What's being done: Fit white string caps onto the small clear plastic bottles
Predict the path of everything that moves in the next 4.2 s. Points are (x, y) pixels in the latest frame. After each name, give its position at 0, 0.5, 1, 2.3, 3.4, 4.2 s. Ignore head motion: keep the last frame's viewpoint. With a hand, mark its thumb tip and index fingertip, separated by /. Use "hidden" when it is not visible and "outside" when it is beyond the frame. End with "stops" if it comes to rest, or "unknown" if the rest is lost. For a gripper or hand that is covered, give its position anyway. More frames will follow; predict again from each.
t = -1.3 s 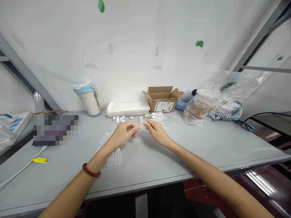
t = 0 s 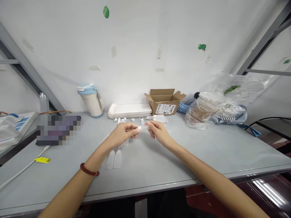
small clear bottle with white cap: (144, 128) (157, 115) (157, 117) hidden hidden hidden
small clear plastic bottle: hidden (126, 139) (126, 139) (127, 139) (137, 131) (139, 130)
left hand: (139, 129)/(138, 131) (117, 122)/(120, 122) (116, 126)/(120, 127) (120, 121)/(124, 118) (133, 123)/(131, 122) (136, 124)/(136, 123)
right hand: (148, 121)/(146, 128) (160, 116)/(157, 114) (160, 117)/(156, 113) (128, 149)/(123, 141) (137, 137)/(133, 136) (141, 140)/(136, 140)

